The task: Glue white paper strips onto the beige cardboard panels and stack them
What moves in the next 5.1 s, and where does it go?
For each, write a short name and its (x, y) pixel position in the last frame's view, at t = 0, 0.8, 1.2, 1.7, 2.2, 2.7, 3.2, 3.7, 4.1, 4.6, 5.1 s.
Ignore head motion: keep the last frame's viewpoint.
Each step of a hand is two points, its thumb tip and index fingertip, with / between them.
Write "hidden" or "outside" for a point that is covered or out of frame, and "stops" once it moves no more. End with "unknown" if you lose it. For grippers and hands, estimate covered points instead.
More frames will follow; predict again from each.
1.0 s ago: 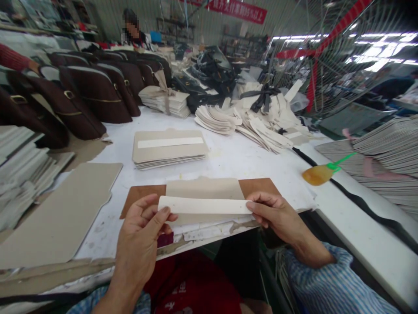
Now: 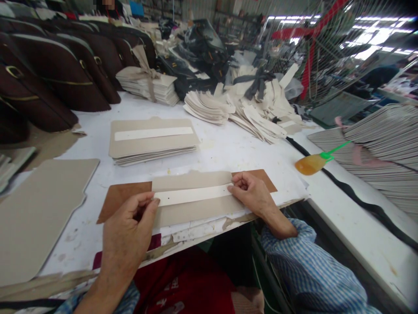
beige cardboard panel: (194, 196) (194, 196) (194, 196) (194, 196) (194, 196) (194, 196) (194, 196) (194, 196) (194, 196) (193, 206) (144, 130)
white paper strip: (193, 194) (191, 195) (188, 195) (188, 197) (189, 196) (189, 196) (192, 196) (194, 194) (195, 197) (186, 209) (132, 123)
left hand: (155, 200)/(155, 197) (155, 201)/(155, 198) (164, 219)/(171, 220) (155, 204)/(158, 202) (155, 203)/(159, 202) (155, 203)/(158, 198) (161, 212)/(168, 207) (183, 217)/(176, 200) (176, 214)/(169, 200) (156, 219)/(152, 200) (93, 196)/(48, 168)
right hand: (230, 187)/(233, 184) (231, 189)/(232, 191) (229, 190)/(232, 194) (231, 191)/(233, 194) (231, 191)/(233, 195) (230, 191)/(233, 195) (231, 189)/(230, 194) (240, 203)/(223, 194) (237, 193)/(228, 188) (228, 190)/(232, 180) (188, 124)/(202, 111)

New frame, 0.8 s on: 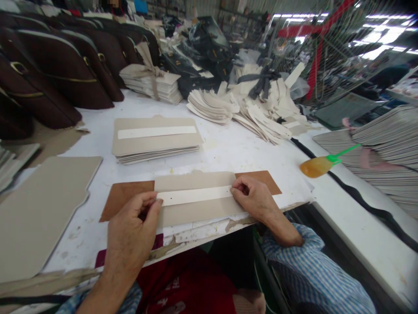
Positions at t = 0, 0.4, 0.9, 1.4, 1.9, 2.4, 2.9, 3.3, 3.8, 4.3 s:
beige cardboard panel: (197, 197) (197, 197) (197, 197) (197, 197) (197, 197) (197, 197) (197, 197) (197, 197) (198, 207) (149, 129)
white paper strip: (196, 195) (193, 196) (193, 197) (193, 197) (193, 197) (196, 197) (198, 194) (200, 198) (192, 211) (138, 121)
left hand: (159, 200)/(158, 197) (168, 219)/(174, 220) (158, 203)/(162, 201) (159, 202)/(162, 201) (159, 202)/(162, 197) (164, 211)/(172, 207) (186, 216)/(179, 200) (179, 214)/(173, 200) (160, 218)/(156, 199) (98, 195)/(54, 165)
right hand: (235, 189)/(236, 191) (233, 190)/(236, 195) (235, 191)/(236, 195) (235, 192)/(237, 196) (234, 192)/(237, 196) (235, 190)/(234, 195) (244, 205)/(226, 194) (241, 194)/(231, 189) (232, 191)/(237, 181) (193, 122)/(207, 110)

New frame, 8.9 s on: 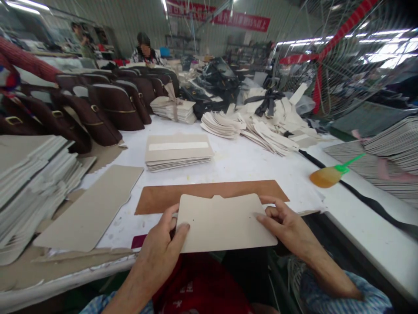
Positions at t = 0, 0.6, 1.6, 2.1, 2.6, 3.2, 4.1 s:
beige cardboard panel: (223, 223) (216, 202) (213, 200) stops
glue bottle with green nozzle: (327, 177) (327, 177) (327, 177) (326, 175) (313, 182) (283, 196) (271, 197)
left hand: (187, 221)/(183, 206) (182, 207)/(177, 194) (215, 227)/(214, 213) (220, 231)/(219, 214) (223, 234)/(219, 217) stops
right hand: (254, 214)/(255, 202) (246, 195)/(246, 187) (323, 188)/(346, 185) (317, 173)/(325, 171) unknown

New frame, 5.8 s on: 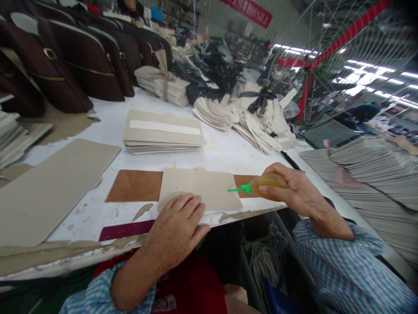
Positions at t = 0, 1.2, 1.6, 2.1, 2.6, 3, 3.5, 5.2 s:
glue bottle with green nozzle: (268, 185) (264, 182) (239, 176) (219, 178) (212, 177) (216, 178) (260, 162) (294, 171)
left hand: (207, 224)/(205, 209) (207, 225)/(205, 209) (192, 223)/(192, 212) (185, 218)/(184, 209) stops
right hand: (258, 186)/(265, 184) (254, 182)/(260, 177) (230, 176)/(236, 171) (210, 179)/(216, 173) (203, 181)/(208, 174) (206, 181)/(213, 174) (267, 157)/(261, 154) (223, 132)/(224, 132)

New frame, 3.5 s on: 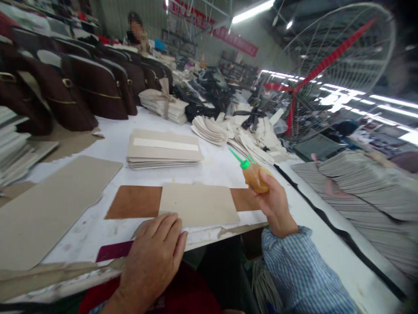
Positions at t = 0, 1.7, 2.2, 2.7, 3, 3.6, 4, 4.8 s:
glue bottle with green nozzle: (255, 177) (288, 185) stops
white paper strip: hidden hidden hidden (229, 129) (205, 184) (200, 214) (198, 204) (198, 202)
right hand: (261, 172)/(256, 169) (220, 147)/(221, 147) (215, 148)/(218, 144) (235, 136)/(235, 142) (243, 194)/(246, 201) (233, 209)/(238, 209) (228, 201)/(232, 199) (229, 201)/(232, 199)

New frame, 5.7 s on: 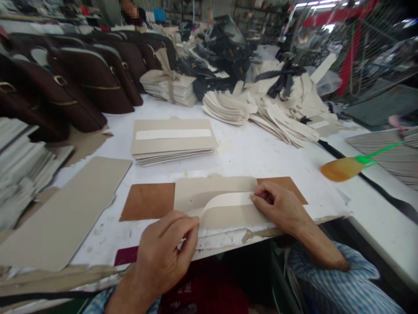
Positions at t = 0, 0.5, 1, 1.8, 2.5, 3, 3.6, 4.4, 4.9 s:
beige cardboard panel: (219, 201) (219, 201) (219, 201) (219, 201) (216, 206) (205, 207) (174, 138) (131, 146) (131, 146)
white paper strip: (222, 199) (215, 201) (215, 200) (220, 199) (215, 209) (196, 213) (171, 135) (130, 143) hidden
beige cardboard panel: (69, 210) (69, 210) (69, 210) (69, 210) (69, 210) (69, 210) (69, 210) (73, 211) (126, 116)
left hand: (194, 225)/(199, 227) (182, 203)/(183, 199) (179, 203)/(181, 196) (203, 224)/(201, 203) (181, 226)/(179, 205) (149, 223)/(151, 207) (160, 207)/(157, 188) (150, 239)/(140, 233) (152, 209)/(166, 201)
right hand: (253, 196)/(258, 200) (254, 197)/(258, 202) (254, 197)/(257, 202) (263, 211)/(245, 200) (255, 206)/(253, 194) (252, 186)/(260, 167) (207, 130)/(212, 121) (103, 207)/(105, 211) (141, 137)/(135, 136)

